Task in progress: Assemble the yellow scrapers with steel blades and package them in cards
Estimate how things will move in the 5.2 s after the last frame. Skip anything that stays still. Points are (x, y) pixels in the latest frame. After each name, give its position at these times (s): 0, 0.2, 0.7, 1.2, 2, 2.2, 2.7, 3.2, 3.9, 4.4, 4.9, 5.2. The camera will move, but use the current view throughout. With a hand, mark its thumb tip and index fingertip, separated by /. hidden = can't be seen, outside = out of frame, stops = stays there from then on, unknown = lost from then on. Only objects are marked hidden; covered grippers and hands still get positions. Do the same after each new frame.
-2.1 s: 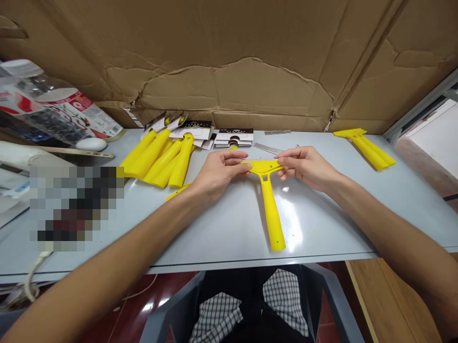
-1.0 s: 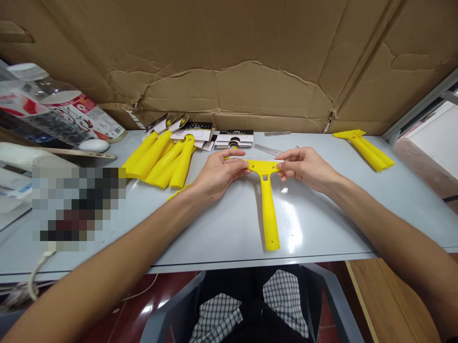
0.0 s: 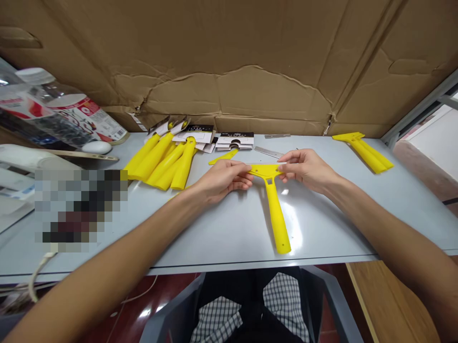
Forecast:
yellow scraper with steel blade: (273, 203) (273, 203) (274, 198) (276, 199) (274, 204) (275, 203) (275, 204) (269, 199) (265, 192) (272, 206) (280, 219) (280, 223)
left hand: (252, 168)/(254, 173) (252, 168)/(253, 173) (247, 159)/(250, 164) (249, 160)/(253, 166) (253, 166)/(254, 172) (255, 167)/(257, 172) (254, 172)/(256, 176) (249, 168)/(250, 172) (244, 161)/(244, 166) (254, 173)/(254, 178) (262, 180)/(263, 187) (263, 181)/(264, 189)
right hand: (273, 171)/(279, 164) (274, 172)/(278, 163) (275, 168)/(279, 163) (275, 167)/(280, 162) (273, 170)/(278, 166) (274, 170)/(278, 164) (272, 172)/(276, 168) (296, 159)/(287, 158) (275, 176)/(269, 180) (288, 176)/(290, 179) (267, 179)/(266, 183) (265, 181)/(265, 187)

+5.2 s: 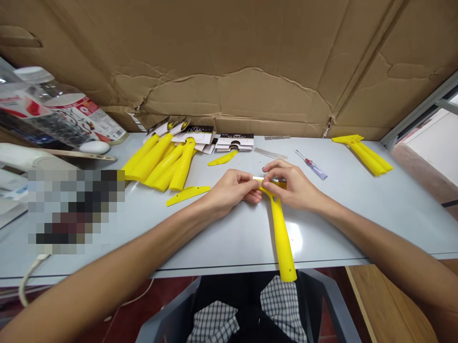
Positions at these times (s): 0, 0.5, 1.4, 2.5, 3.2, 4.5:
yellow scraper with steel blade: (280, 225) (279, 223) (277, 207) (260, 199) (247, 202) (239, 193)
left hand: (263, 183)/(263, 190) (261, 183)/(263, 189) (257, 172)/(258, 178) (274, 188)/(267, 172) (267, 193)/(263, 170) (255, 183)/(251, 179)
right hand: (265, 183)/(264, 188) (277, 180)/(263, 182) (273, 169)/(273, 173) (274, 167)/(276, 168) (267, 163)/(267, 171) (279, 170)/(273, 173)

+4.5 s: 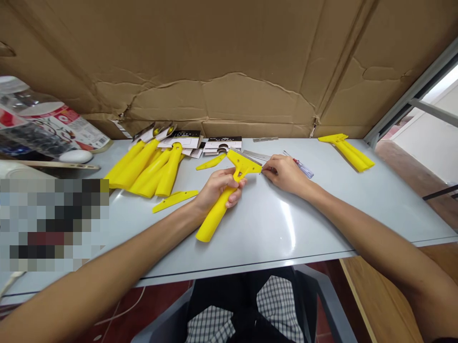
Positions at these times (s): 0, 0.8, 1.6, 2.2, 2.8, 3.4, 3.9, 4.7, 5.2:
small clear-handled screwdriver: (300, 165) hidden hidden hidden hidden (294, 160) (277, 171) (275, 169) (270, 168)
right hand: (267, 170)/(262, 173) (267, 165)/(264, 167) (253, 174)/(256, 172) (253, 174)/(258, 173) (276, 157)/(282, 155) (294, 165)/(291, 162) (279, 176)/(269, 176) (274, 169)/(268, 172) (271, 168)/(268, 176)

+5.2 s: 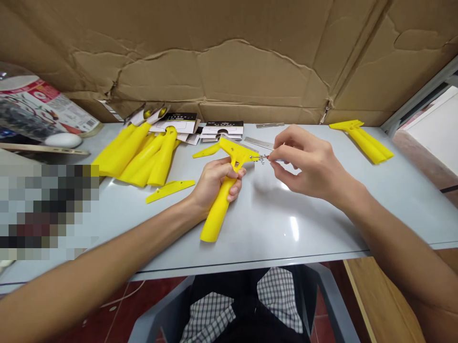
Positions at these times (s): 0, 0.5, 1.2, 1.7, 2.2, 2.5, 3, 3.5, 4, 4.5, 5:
small clear-handled screwdriver: (276, 157) (278, 158) (279, 150) (279, 149) (280, 149) (280, 150) stops
right hand: (278, 157)/(273, 166) (279, 156)/(270, 162) (284, 154)/(279, 154) (283, 154)/(281, 150) (282, 152)/(283, 149) (283, 156)/(280, 148) (285, 155)/(283, 151) (284, 154)/(281, 151) (284, 153)/(284, 153) (282, 155)/(281, 152) (281, 154)/(284, 156)

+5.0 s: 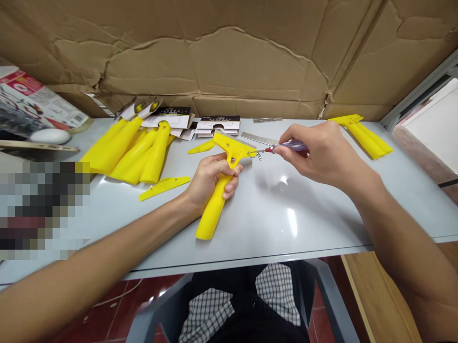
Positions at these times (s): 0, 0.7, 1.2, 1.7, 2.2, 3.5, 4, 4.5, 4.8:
small clear-handled screwdriver: (278, 148) (277, 147) (277, 149) (277, 148) (276, 147) (280, 150) (279, 166) (299, 140) (300, 140)
right hand: (278, 149)/(281, 151) (280, 155)/(276, 145) (280, 156)/(275, 146) (281, 154)/(280, 149) (282, 153)/(279, 146) (276, 146)/(284, 156) (281, 169)/(270, 166) (301, 147)/(295, 143) (305, 147)/(298, 143)

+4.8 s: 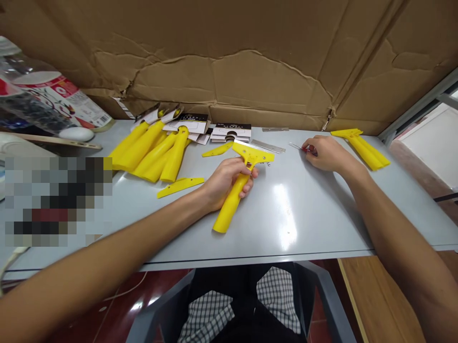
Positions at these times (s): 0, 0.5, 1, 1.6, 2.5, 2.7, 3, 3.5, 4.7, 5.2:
yellow scraper with steel blade: (238, 187) (236, 185) (240, 180) (241, 185) (240, 187) (239, 187) (240, 187) (240, 187) (243, 193) (244, 193)
left hand: (254, 173)/(249, 167) (252, 171)/(248, 167) (246, 154)/(251, 158) (262, 164)/(255, 159) (259, 166)/(254, 162) (260, 166)/(254, 162) (261, 166)/(255, 162) (262, 168)/(254, 163) (266, 175)/(258, 168) (265, 176)/(258, 169)
right hand: (309, 155)/(303, 151) (307, 154)/(303, 149) (307, 153)/(302, 146) (281, 161)/(274, 161) (281, 167)/(275, 166) (279, 167)/(276, 169) (278, 166)/(271, 165) (282, 165)/(277, 167) (266, 169)/(269, 170) (265, 171)/(269, 172)

